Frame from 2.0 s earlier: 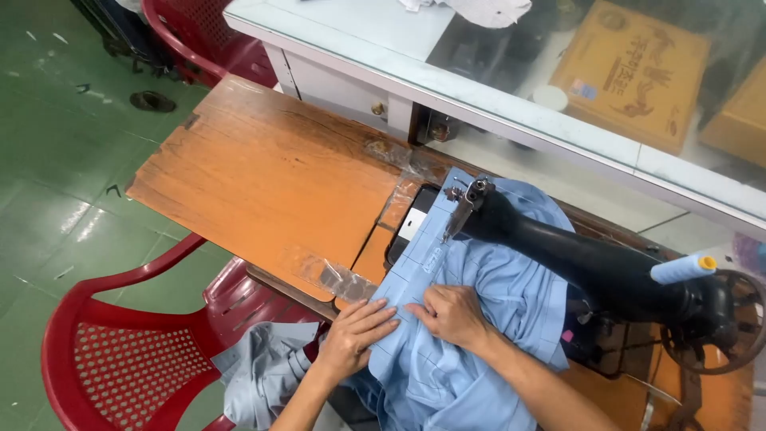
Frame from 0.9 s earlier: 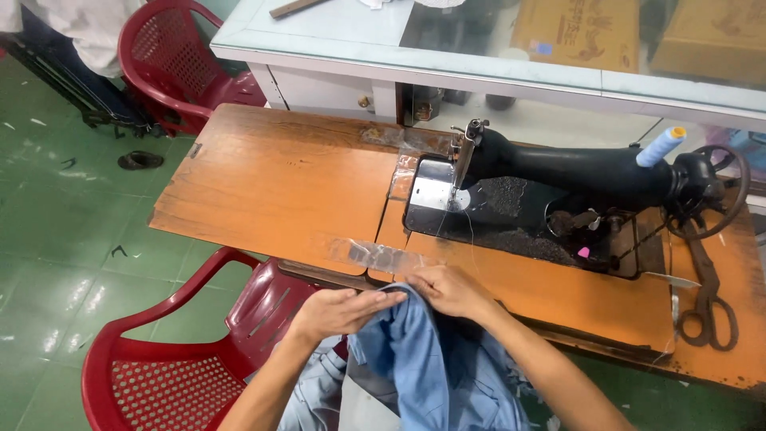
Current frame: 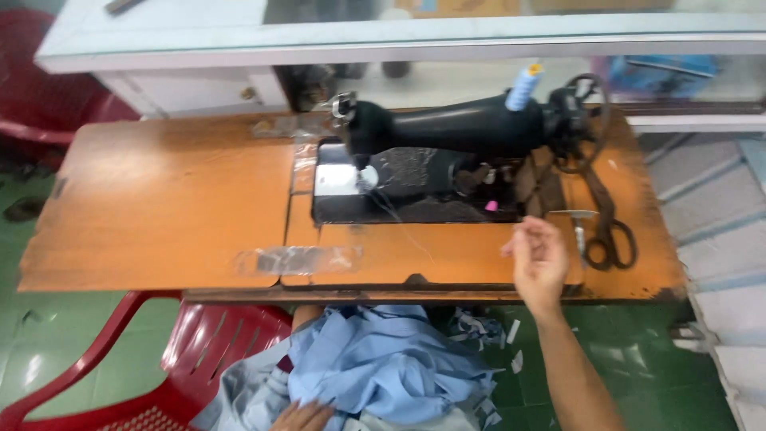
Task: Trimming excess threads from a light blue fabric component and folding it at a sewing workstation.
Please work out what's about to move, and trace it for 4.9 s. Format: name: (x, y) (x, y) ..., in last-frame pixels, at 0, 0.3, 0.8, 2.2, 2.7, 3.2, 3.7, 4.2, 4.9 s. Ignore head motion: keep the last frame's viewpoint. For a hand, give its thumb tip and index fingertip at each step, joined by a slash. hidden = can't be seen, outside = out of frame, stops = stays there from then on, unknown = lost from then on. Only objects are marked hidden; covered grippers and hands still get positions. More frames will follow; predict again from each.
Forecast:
light blue garment: (383, 365) (400, 358) (400, 356) (359, 387) (347, 390) (347, 389) (348, 390) (352, 389) (359, 389)
large dark metal scissors: (603, 213) (600, 211) hidden (410, 351) (410, 359) (422, 366) (426, 368) (434, 368) (431, 355)
left hand: (336, 412)/(339, 392) (342, 343)/(331, 334) (362, 343)/(333, 319) (355, 363)/(334, 392) (321, 329)/(325, 346) (325, 324)/(325, 344) (331, 328)/(333, 345) (329, 341)/(346, 331) (353, 350)/(368, 343)
right hand: (520, 234)/(523, 225) (607, 171)/(607, 165) (598, 174)/(596, 177) (367, 363)/(393, 379) (388, 361)/(382, 370) (378, 368)/(384, 367) (377, 370)/(384, 371) (385, 364)/(394, 368) (405, 350)/(398, 362)

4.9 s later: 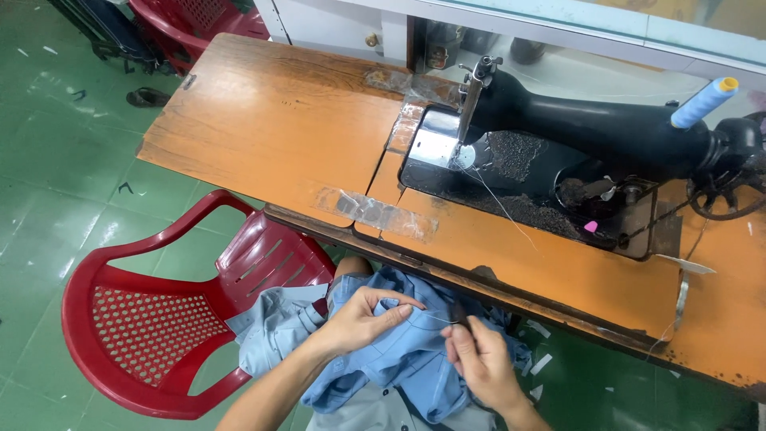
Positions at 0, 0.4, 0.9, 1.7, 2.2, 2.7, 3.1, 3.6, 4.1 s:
light blue garment: (405, 347) (408, 347) (401, 348) (408, 339) (408, 339) (399, 327) stops
large dark metal scissors: (473, 347) (483, 354) (477, 356) (485, 338) (524, 314) (499, 359) (470, 365) stops
left hand: (411, 309)/(425, 309) (423, 317)/(437, 320) (437, 327)/(412, 343) (420, 342)/(401, 324) (400, 337)/(371, 347) (386, 279)/(391, 285) (391, 275)/(394, 288) (398, 282)/(402, 290) (401, 282)/(403, 295)
right hand: (455, 330)/(443, 340) (468, 330)/(459, 326) (463, 337)/(456, 349) (455, 330)/(461, 351) (500, 297)/(495, 307) (467, 328)/(457, 325) (429, 350)/(433, 348) (427, 350)/(432, 353) (427, 348)/(440, 358)

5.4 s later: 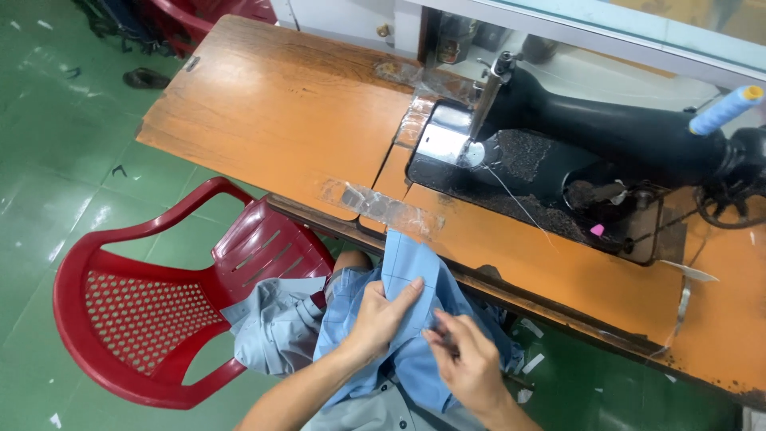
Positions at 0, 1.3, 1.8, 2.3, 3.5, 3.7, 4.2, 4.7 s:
light blue garment: (413, 323) (414, 324) (417, 316) (420, 321) (393, 333) (392, 333) (396, 335) (397, 339)
large dark metal scissors: (469, 357) (470, 339) (438, 397) (486, 320) (475, 364) (475, 361) (478, 362) (483, 364)
left hand: (420, 281)/(420, 299) (429, 285)/(415, 307) (421, 264)/(420, 278) (426, 313)/(416, 307) (369, 288)/(364, 296) (374, 289)/(368, 298) (383, 287)/(383, 292) (391, 295)/(391, 301)
right hand: (430, 335)/(436, 315) (438, 319)/(433, 314) (409, 397)/(401, 386) (453, 308)/(462, 333) (419, 343)/(426, 343) (421, 342)/(429, 344) (428, 344)/(437, 346) (428, 349)/(437, 353)

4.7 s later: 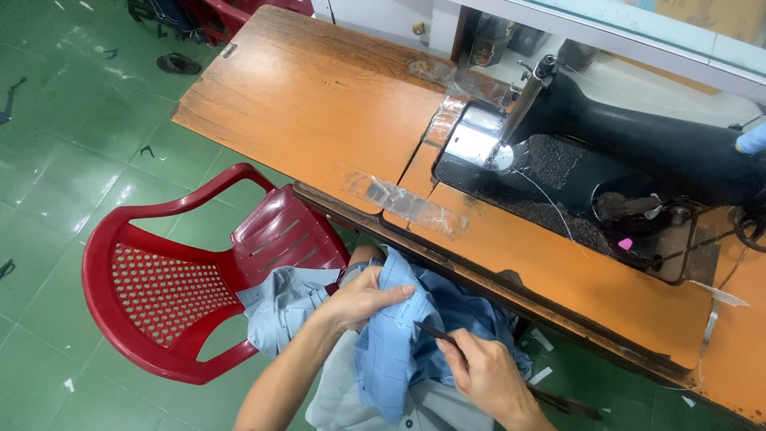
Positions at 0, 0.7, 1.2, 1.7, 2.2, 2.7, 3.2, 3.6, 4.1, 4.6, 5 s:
light blue garment: (413, 335) (418, 331) (420, 331) (419, 332) (425, 325) (428, 321) (427, 320) (447, 310) stops
large dark metal scissors: (497, 369) (497, 374) (494, 370) (494, 368) (486, 363) (497, 360) (478, 342) (499, 346) (495, 346) stops
left hand: (410, 291)/(409, 297) (417, 295)/(399, 305) (419, 293)/(400, 303) (428, 297)/(403, 305) (439, 296)/(415, 315) (442, 303)/(408, 317) (442, 291)/(434, 307) (411, 277)/(416, 258) (422, 305)/(427, 265) (431, 297)/(428, 268) (419, 290)/(425, 258)
right hand: (442, 348)/(451, 354) (447, 346)/(459, 356) (451, 343)/(465, 355) (470, 349)/(461, 362) (445, 332)/(454, 313) (456, 340)/(451, 327) (442, 329)/(458, 335) (483, 311)/(487, 338) (483, 304)/(482, 328) stops

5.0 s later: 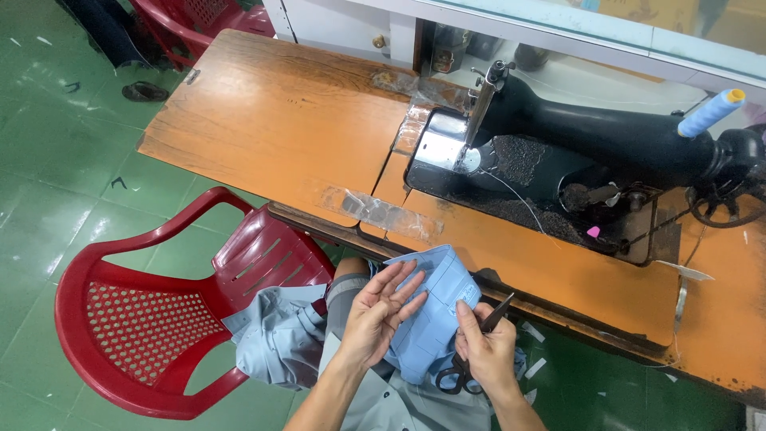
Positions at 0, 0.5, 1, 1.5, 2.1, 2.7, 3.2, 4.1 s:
light blue garment: (431, 315) (431, 315) (426, 314) (417, 328) (416, 327) (411, 335) stops
large dark metal scissors: (475, 344) (475, 344) (465, 342) (515, 293) (537, 241) stops
left hand: (400, 297)/(403, 265) (400, 292)/(399, 264) (436, 333)/(413, 304) (387, 309)/(396, 318) (389, 309)/(399, 311) (409, 313)/(402, 331) (416, 311)/(395, 335) (383, 302)/(384, 305)
right hand: (459, 307)/(464, 332) (457, 307)/(464, 333) (444, 313)/(449, 338) (473, 264)/(474, 239) (454, 245)/(453, 232) (426, 322)/(425, 329) (434, 315)/(433, 321) (474, 223)/(486, 215)

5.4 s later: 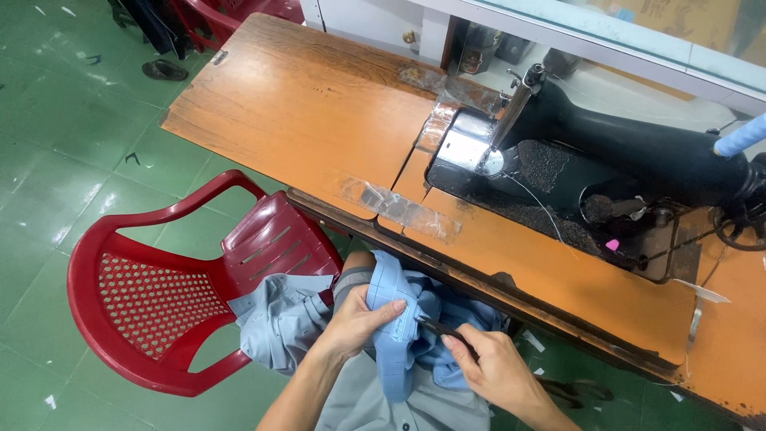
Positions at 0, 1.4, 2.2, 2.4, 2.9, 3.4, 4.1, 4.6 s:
light blue garment: (413, 326) (421, 320) (329, 339) (383, 338) (393, 354) (361, 358) (364, 354) (370, 351)
large dark metal scissors: (503, 362) (473, 354) (491, 352) (495, 351) (453, 343) (423, 334) (437, 371) (439, 373)
left hand: (403, 306)/(405, 304) (419, 305)/(413, 320) (215, 233)/(223, 231) (378, 279)/(381, 283) (404, 337)/(385, 318) (333, 348)/(340, 340) (347, 319)/(351, 318) (359, 322)/(364, 323)
right hand: (446, 343)/(457, 353) (434, 343)/(426, 341) (413, 389)/(419, 394) (461, 341)/(448, 334) (426, 315)/(437, 345) (395, 326)/(401, 329) (394, 362)/(400, 358) (397, 363)/(405, 365)

